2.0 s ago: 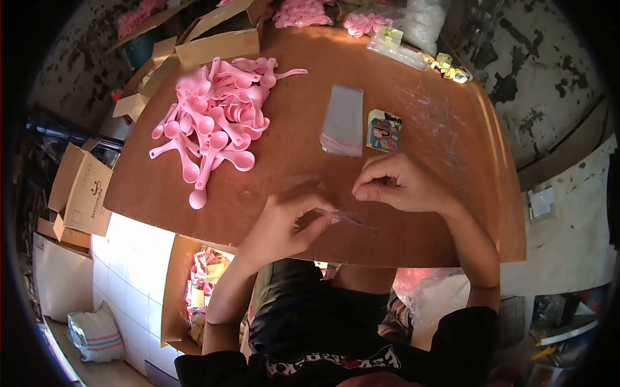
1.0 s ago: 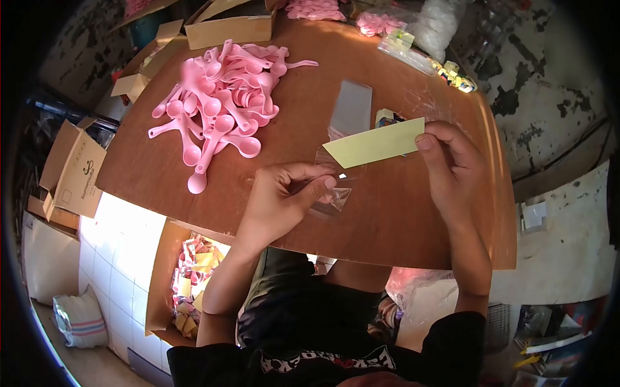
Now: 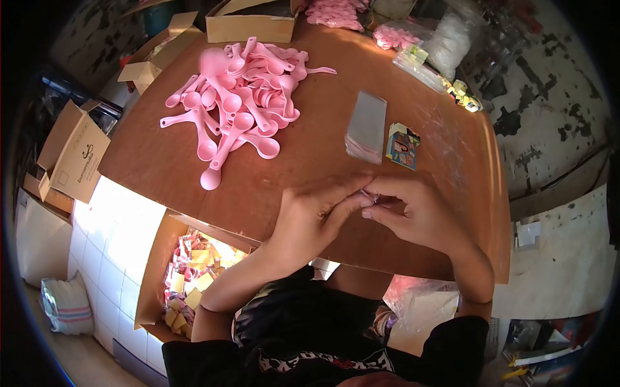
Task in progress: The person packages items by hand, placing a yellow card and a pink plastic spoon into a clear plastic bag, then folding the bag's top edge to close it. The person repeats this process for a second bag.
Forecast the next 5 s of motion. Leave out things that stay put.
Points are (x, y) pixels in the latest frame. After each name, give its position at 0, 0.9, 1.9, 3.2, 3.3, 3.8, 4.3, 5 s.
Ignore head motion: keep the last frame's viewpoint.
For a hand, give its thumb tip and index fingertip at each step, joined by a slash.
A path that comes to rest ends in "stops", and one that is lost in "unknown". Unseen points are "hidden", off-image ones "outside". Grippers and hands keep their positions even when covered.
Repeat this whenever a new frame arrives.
clear plastic bag: (368, 197) (318, 203) (358, 212) (371, 216) (366, 225) (384, 230) (372, 201) (416, 186)
yellow card: (337, 208) (312, 219) (343, 230) (359, 236) (351, 246) (365, 243) (356, 213) (408, 196)
pink plastic spoon: (317, 71) (319, 72) (403, 162) (377, 216) (371, 223) (383, 238) (378, 203) (438, 184)
left hand: (366, 205)/(366, 173) (323, 214)/(319, 177) (364, 222)/(355, 175) (366, 178)/(376, 165) (363, 184)/(373, 175) (372, 215)/(388, 197) (349, 185)/(356, 153) (373, 175)/(355, 121)
right hand: (369, 212)/(360, 196) (330, 74)/(327, 68) (433, 141)/(430, 122) (397, 182)/(397, 168) (394, 179)/(397, 165) (420, 195)/(419, 193) (461, 141)/(458, 137) (446, 156)/(445, 150)

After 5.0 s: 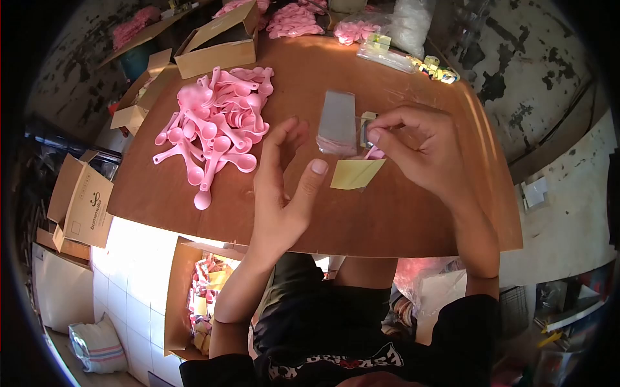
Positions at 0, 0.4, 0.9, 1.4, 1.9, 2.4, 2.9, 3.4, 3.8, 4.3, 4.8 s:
clear plastic bag: (360, 163) (352, 183) (331, 188) (330, 194) (327, 203) (315, 235) hidden hidden hidden hidden hidden
yellow card: (356, 174) (350, 195) (329, 205) (328, 205) (326, 206) (314, 239) hidden hidden hidden hidden hidden
pink plastic spoon: (374, 155) (363, 167) (336, 175) (335, 177) (334, 179) (319, 213) hidden hidden hidden hidden hidden
clear plastic bag: hidden hidden hidden hidden hidden (335, 120) (335, 120) (337, 122) (347, 115) (309, 176) (301, 172)
left hand: (318, 163)/(293, 120) (357, 189)/(342, 145) (320, 177)/(316, 160) (305, 171)/(312, 166) (303, 178)/(313, 174) (307, 243)/(306, 202) (248, 301)/(238, 280) (324, 209)/(333, 185) (329, 166)/(332, 142) (310, 169)/(306, 160) (310, 160)/(302, 146)
right hand: (383, 127)/(381, 122) (377, 147)/(371, 138) (350, 170)/(345, 166) (352, 174)/(346, 169) (356, 183)/(346, 177) (339, 225)/(332, 201) (338, 133)/(337, 129) (344, 128)/(340, 129) (357, 107)/(357, 105) (378, 142)/(375, 133) (391, 134)/(392, 125)

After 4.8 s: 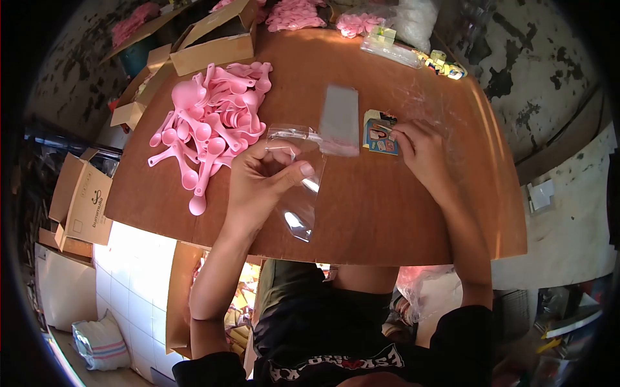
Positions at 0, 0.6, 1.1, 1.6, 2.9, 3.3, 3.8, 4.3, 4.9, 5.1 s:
clear plastic bag: (296, 184) (297, 205) (276, 217) (280, 195) (237, 193) (310, 195) (340, 199) (346, 209) (297, 194) (326, 190)
yellow card: (383, 134) (346, 131) (315, 159) (277, 195) (233, 216) (305, 206) (333, 213) (329, 227) (291, 218) (319, 212)
pink plastic spoon: hidden hidden hidden hidden (268, 117) (363, 137) (347, 194) (347, 213) (305, 178) (333, 174)
left hand: (307, 168)/(298, 152) (321, 184)/(317, 164) (318, 190)/(319, 174) (310, 183)/(308, 156) (267, 202)/(253, 161) (335, 200)/(329, 158) (341, 180)/(348, 165) (334, 213)/(340, 202) (281, 160)/(297, 140) (317, 157)/(335, 150)
right hand: (397, 135)/(398, 126) (400, 124)/(393, 113) (356, 137)/(357, 127) (317, 185)/(308, 174) (273, 119)/(269, 115) (377, 129)/(408, 90) (356, 172)/(358, 162) (368, 194)/(365, 187) (450, 113)/(452, 101) (384, 155)/(376, 136)

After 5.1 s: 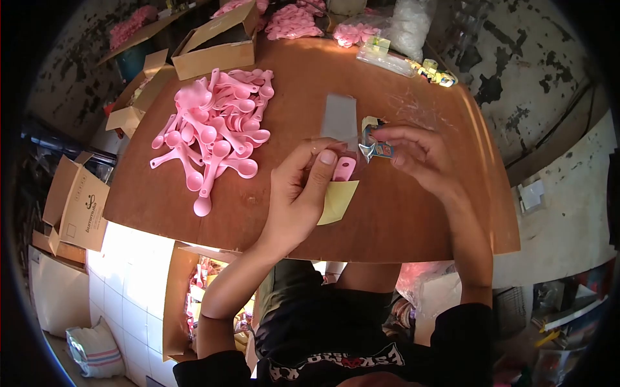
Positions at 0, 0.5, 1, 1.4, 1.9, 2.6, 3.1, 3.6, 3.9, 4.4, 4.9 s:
clear plastic bag: (341, 184) (351, 165) (341, 187) (340, 185) (340, 190) (337, 194) (343, 190) (340, 193) (339, 191) (332, 191) (331, 181)
yellow card: (336, 202) (352, 177) (343, 199) (339, 196) (339, 199) (336, 202) (343, 197) (339, 199) (338, 195) (331, 193) (330, 189)
pink plastic spoon: (343, 171) (333, 163) (325, 174) hidden hidden hidden hidden hidden hidden hidden hidden
left hand: (330, 156)/(344, 151) (357, 192)/(342, 133) (344, 189)/(342, 158) (322, 162)/(333, 159) (335, 167)/(343, 158) (333, 163)/(340, 154) (342, 162)/(347, 153) (342, 158)/(349, 149) (344, 151)/(349, 145) (338, 147)/(344, 142) (330, 139)/(337, 134)
right hand: (387, 155)/(379, 139) (370, 150)/(367, 145) (360, 165)/(354, 161) (369, 154)/(371, 140) (364, 170)/(366, 160) (362, 173)/(362, 161) (361, 172)/(362, 164) (360, 190)/(352, 177) (364, 180)/(360, 168) (353, 192)/(340, 180) (348, 175)/(339, 170)

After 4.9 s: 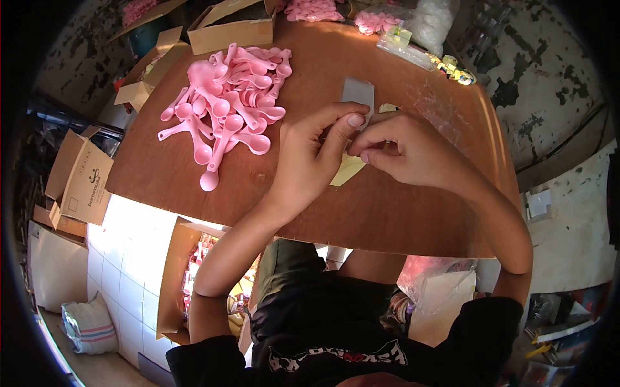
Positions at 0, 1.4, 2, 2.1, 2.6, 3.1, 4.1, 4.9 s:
clear plastic bag: (350, 163) (357, 160) (346, 162) (346, 161) (349, 175) (349, 183) (173, 271) hidden
yellow card: (348, 170) (343, 179) (343, 175) (344, 175) (349, 186) (349, 191) (182, 280) hidden
pink plastic spoon: hidden (347, 149) (342, 150) (340, 150) (341, 151) (342, 157) (171, 269) hidden
left hand: (353, 118)/(359, 114) (347, 154)/(346, 138) (337, 145)/(339, 133) (332, 139)/(337, 131) (330, 143)/(334, 138) (323, 152)/(338, 147) (157, 264)/(147, 247) (229, 302)/(222, 301)
right hand: (368, 158)/(358, 152) (404, 122)/(401, 98) (371, 143)/(362, 134) (372, 143)/(363, 135) (374, 146)/(370, 138) (380, 157)/(371, 156) (418, 119)/(416, 107) (441, 81)/(435, 69)

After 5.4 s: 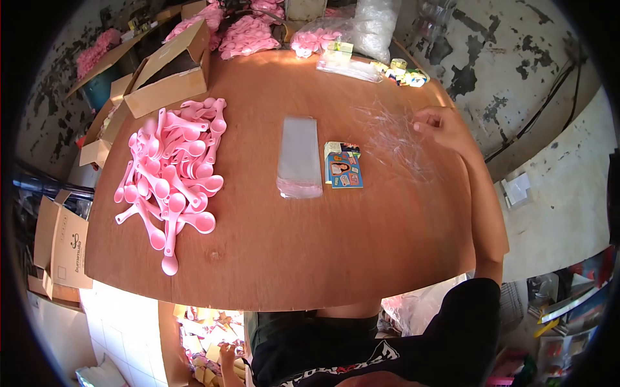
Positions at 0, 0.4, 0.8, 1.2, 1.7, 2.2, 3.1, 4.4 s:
clear plastic bag: (299, 157) (299, 157) (299, 157) (298, 159) (295, 158) (297, 156) (273, 194) (281, 221)
yellow card: (344, 167) (344, 167) (344, 167) hidden hidden hidden (343, 168) (312, 195)
left hand: (232, 344)/(227, 340) (233, 343)/(229, 340) (228, 336)/(221, 329) (249, 341)/(252, 333) (282, 237)/(283, 204) (285, 201)/(278, 171) (270, 194)/(278, 190) (290, 223)/(296, 218)
right hand: (423, 128)/(421, 120) (422, 126)/(419, 121) (379, 150)/(376, 141) (297, 175)/(295, 169) (305, 165)/(303, 160) (323, 171)/(322, 168) (356, 181)/(356, 173) (337, 182)/(335, 166)

